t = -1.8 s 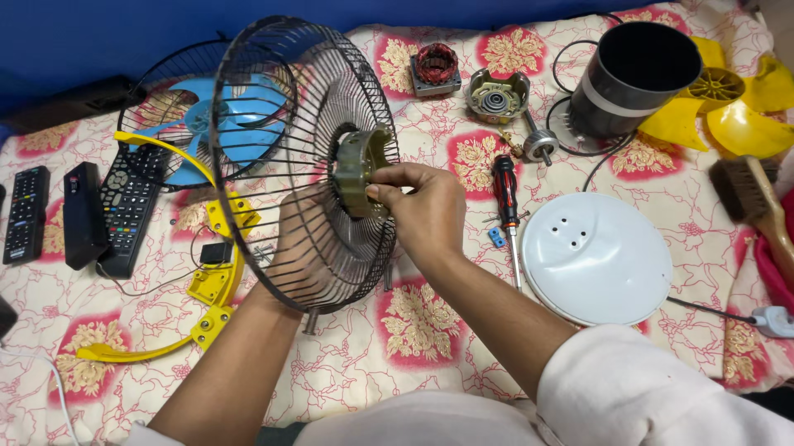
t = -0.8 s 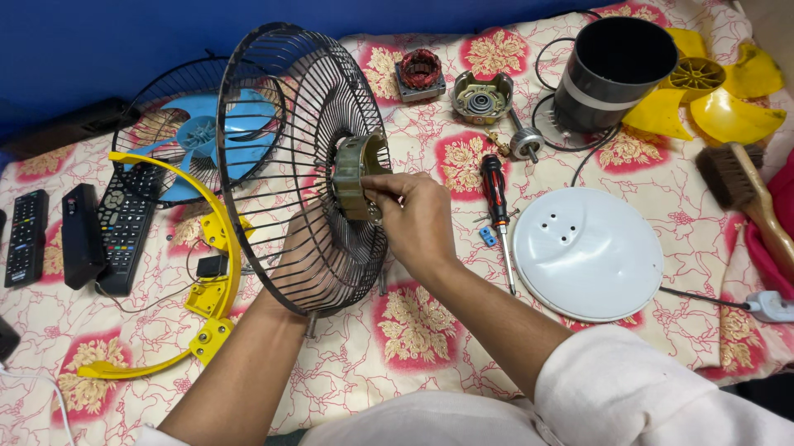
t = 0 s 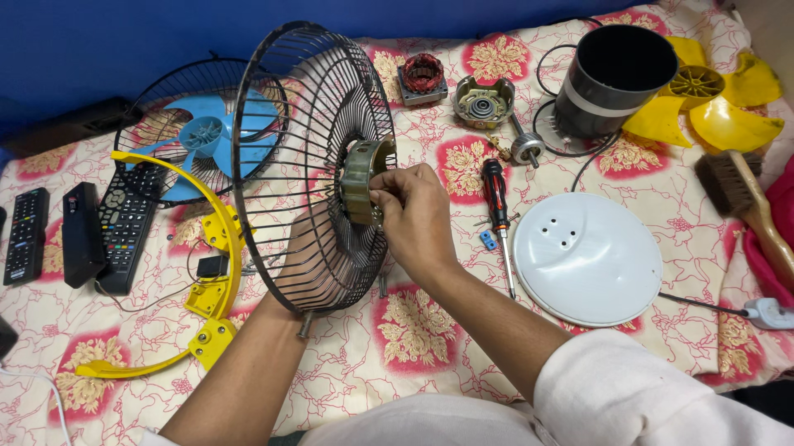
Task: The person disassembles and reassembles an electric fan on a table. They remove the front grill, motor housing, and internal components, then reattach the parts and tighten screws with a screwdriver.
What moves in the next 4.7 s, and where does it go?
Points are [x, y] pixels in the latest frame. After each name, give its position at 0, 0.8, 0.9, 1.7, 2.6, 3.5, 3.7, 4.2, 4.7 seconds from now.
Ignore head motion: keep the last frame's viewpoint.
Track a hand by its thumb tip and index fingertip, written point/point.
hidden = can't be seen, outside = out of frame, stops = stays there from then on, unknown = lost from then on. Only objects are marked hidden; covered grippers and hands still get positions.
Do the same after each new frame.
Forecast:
left hand: [345, 181]/[372, 174] [342, 191]/[360, 175] [341, 189]/[360, 174] [347, 178]/[373, 168] [335, 183]/[358, 176] [339, 168]/[366, 165] [343, 180]/[365, 173] [331, 166]/[370, 168] [354, 164]/[368, 165]

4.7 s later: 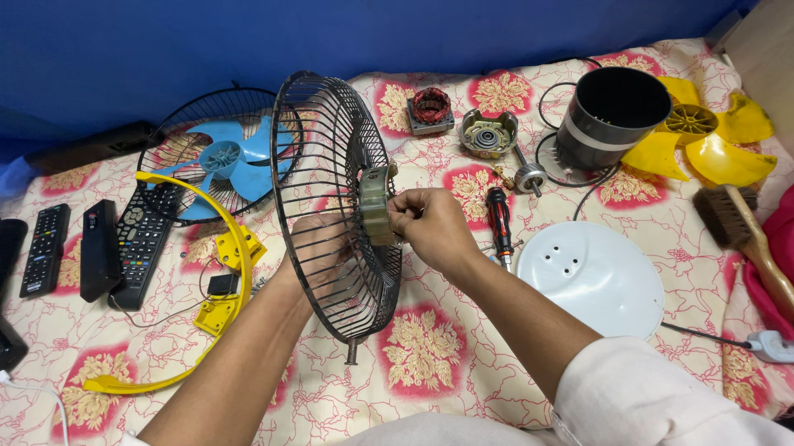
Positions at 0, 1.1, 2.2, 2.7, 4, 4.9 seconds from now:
black wire fan grill with motor housing: [341, 206] [342, 204] [341, 200] [331, 205] [347, 196] [353, 193]
left hand: [363, 189]/[377, 190] [353, 198]/[369, 195] [350, 202]/[366, 195] [361, 212]/[368, 200] [362, 209]/[366, 207] [371, 204]/[377, 209]
right hand: [391, 217]/[389, 220] [394, 212]/[391, 215] [408, 214]/[393, 203] [403, 215]/[386, 205] [391, 206]/[389, 219] [395, 205]/[391, 218]

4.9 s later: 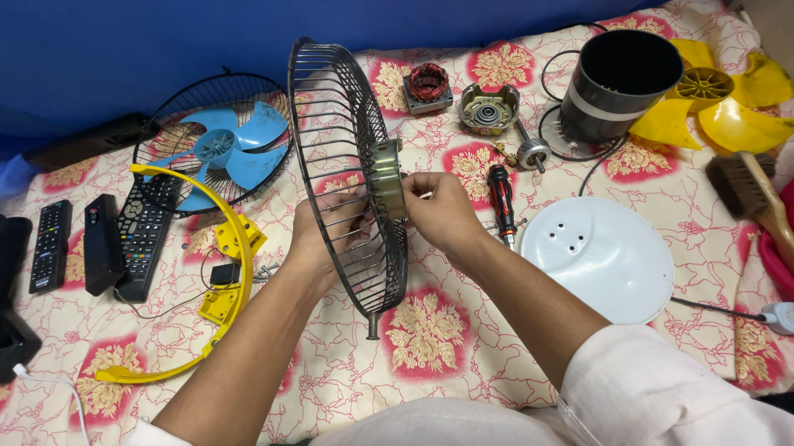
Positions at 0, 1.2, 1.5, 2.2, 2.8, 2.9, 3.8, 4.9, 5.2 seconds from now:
black wire fan grill with motor housing: [352, 177] [359, 176] [354, 177] [350, 179] [359, 177] [359, 177] [367, 175] [391, 176] [356, 175]
left hand: [370, 187]/[378, 192] [366, 186]/[375, 188] [372, 195]/[376, 185] [364, 187]/[376, 196] [374, 186]/[380, 190] [380, 194]/[379, 188] [368, 191]/[375, 183] [393, 178]/[404, 190] [373, 192]/[380, 194]

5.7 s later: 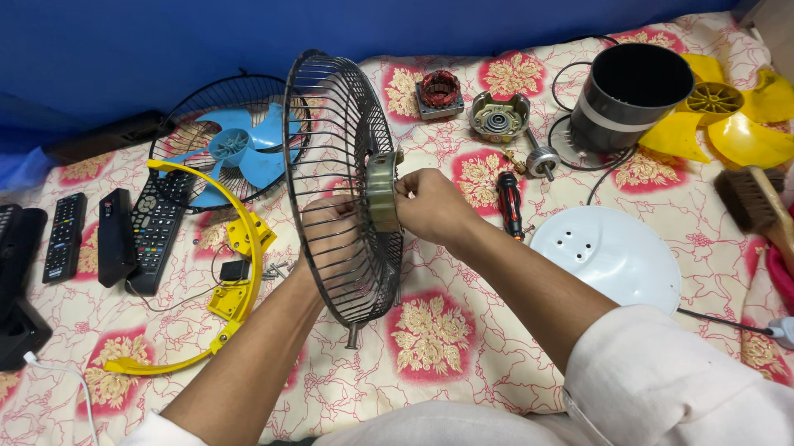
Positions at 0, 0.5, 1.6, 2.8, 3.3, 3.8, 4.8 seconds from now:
black wire fan grill with motor housing: [347, 188] [325, 183] [330, 179] [353, 170] [422, 165] [426, 176] [410, 213]
left hand: [388, 188]/[396, 176] [355, 175]/[369, 163] [349, 174]/[363, 162] [378, 187]/[397, 180] [401, 179]/[400, 197] [342, 176]/[355, 176] [337, 240]/[337, 230]
right hand: [389, 195]/[395, 201] [383, 202]/[387, 194] [384, 210]/[390, 204] [412, 152]/[387, 163] [485, 134]/[450, 127] [566, 170]/[490, 164] [493, 218]/[503, 192]

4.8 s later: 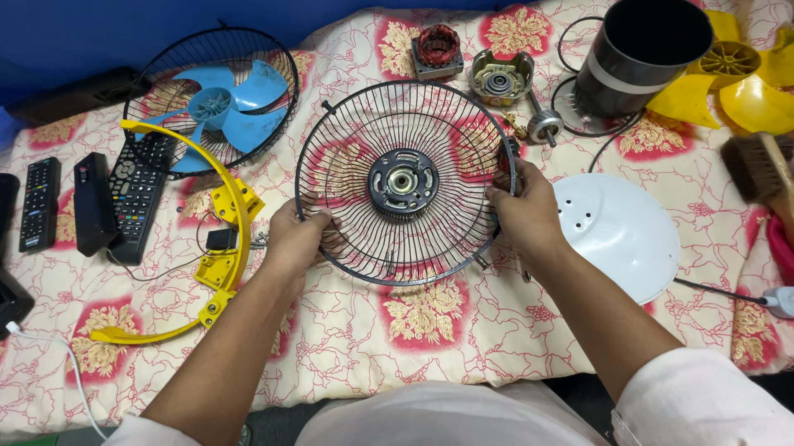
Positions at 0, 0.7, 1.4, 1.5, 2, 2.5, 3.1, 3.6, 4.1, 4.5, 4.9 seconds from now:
yellow plastic hinge block: [234, 202] [234, 202] [234, 202] [234, 202] [234, 202] [234, 202] [238, 205] [187, 201] [220, 191] [279, 220] [278, 222]
left hand: [328, 208]/[328, 198] [327, 218]/[327, 202] [328, 219]/[328, 215] [322, 221]/[324, 215] [276, 261]/[279, 255] [319, 265]/[303, 261] [233, 227]/[212, 198] [196, 201]/[186, 190] [191, 197]/[248, 180] [255, 222]/[300, 206] [261, 229]/[287, 206]
right hand: [490, 187]/[500, 160] [424, 230]/[427, 190] [429, 218]/[437, 186] [429, 217]/[435, 189] [375, 269]/[389, 234] [384, 279]/[395, 257] [379, 261]/[388, 246] [379, 251]/[385, 237] [298, 235]/[303, 178] [294, 246]/[280, 184] [286, 253]/[293, 198]

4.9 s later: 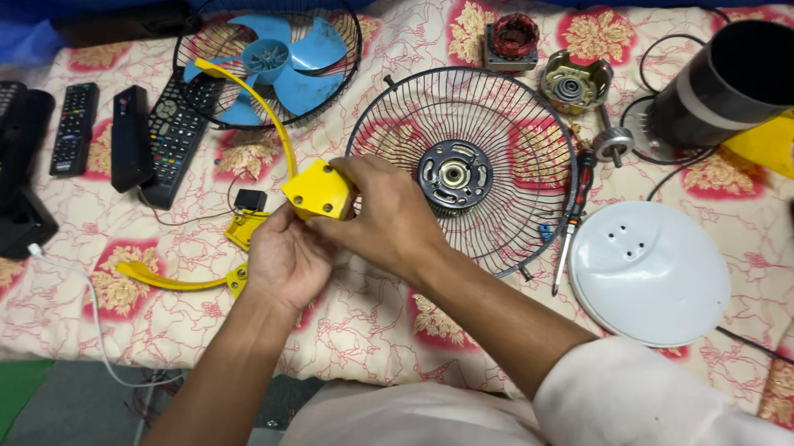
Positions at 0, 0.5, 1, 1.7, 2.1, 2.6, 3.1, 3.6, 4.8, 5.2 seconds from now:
yellow plastic hinge block: [319, 191] [336, 180] [328, 178] [366, 131] [380, 124] [345, 127] [342, 118] [345, 111] [356, 107] [329, 118]
red and black screwdriver: [577, 208] [577, 208] [577, 208] [577, 208] [577, 208] [577, 208] [574, 208] [646, 167] [568, 122] [606, 98]
left hand: [289, 192]/[320, 174] [294, 186]/[325, 172] [314, 185]/[322, 165] [382, 165]/[318, 99] [383, 151]/[347, 97] [308, 122]/[342, 113] [307, 107]/[354, 109] [333, 116]/[334, 94] [347, 120]/[334, 85] [287, 106]/[329, 88]
right hand: [317, 223]/[331, 168] [332, 210]/[359, 145] [345, 182]/[341, 166] [391, 130]/[375, 131] [408, 130]/[391, 122] [582, 170]/[599, 155] [553, 195]/[589, 181] [615, 145]/[619, 139] [596, 100]/[557, 109] [580, 76]/[555, 89]

